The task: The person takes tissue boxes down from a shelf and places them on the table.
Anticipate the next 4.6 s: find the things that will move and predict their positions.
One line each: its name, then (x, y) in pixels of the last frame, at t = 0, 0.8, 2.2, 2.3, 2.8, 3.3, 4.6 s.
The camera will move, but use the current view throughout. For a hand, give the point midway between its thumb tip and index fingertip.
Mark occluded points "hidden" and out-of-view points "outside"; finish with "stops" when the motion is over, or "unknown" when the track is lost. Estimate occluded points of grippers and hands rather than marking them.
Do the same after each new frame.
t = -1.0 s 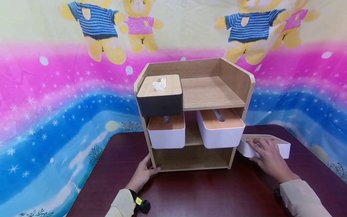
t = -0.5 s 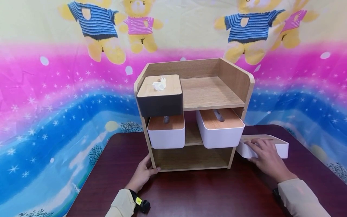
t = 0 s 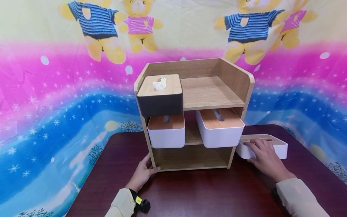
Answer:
right hand: (249, 153) (251, 157) (250, 159) (250, 159) (250, 159) (249, 160) (245, 159)

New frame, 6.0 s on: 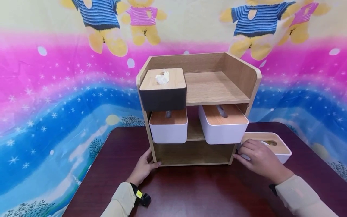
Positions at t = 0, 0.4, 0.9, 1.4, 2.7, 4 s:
right hand: (239, 157) (237, 155) (237, 154) (235, 154) (228, 145) (217, 133)

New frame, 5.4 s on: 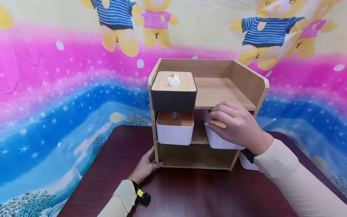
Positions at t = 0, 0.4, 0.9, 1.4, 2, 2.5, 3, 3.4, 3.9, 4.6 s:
right hand: (209, 123) (205, 118) (202, 109) (200, 104) (197, 104) (196, 103) (194, 102) (195, 103) (195, 103) (198, 104)

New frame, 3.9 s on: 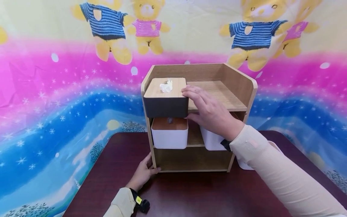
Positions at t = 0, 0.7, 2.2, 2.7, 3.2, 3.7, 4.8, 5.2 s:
black tissue box with wooden lid: (166, 98) (168, 98) (185, 93) (195, 90) (207, 78) (228, 68) (258, 65) (265, 66)
right hand: (187, 106) (189, 107) (186, 111) (189, 104) (199, 90) (215, 77) (240, 73) (247, 72)

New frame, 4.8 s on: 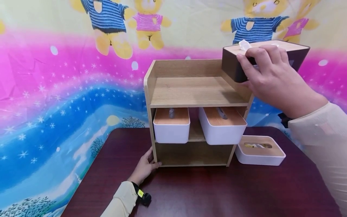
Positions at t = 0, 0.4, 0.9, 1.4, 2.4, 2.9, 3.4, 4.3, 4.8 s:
black tissue box with wooden lid: (264, 61) (270, 62) (278, 61) (288, 62) (300, 69) (301, 72) (301, 83) (298, 101) (295, 106)
right hand: (245, 68) (252, 68) (260, 69) (270, 70) (285, 74) (281, 77) (283, 91) (281, 113) (278, 116)

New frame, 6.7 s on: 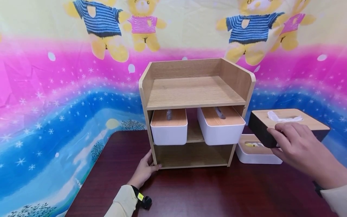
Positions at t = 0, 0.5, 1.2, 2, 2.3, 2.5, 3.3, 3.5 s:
black tissue box with wooden lid: (287, 128) (288, 133) (285, 142) (282, 153) (281, 156) (281, 158) (279, 167) (279, 170)
right hand: (274, 139) (275, 146) (273, 154) (272, 164) (272, 167) (271, 169) (270, 178) (270, 181)

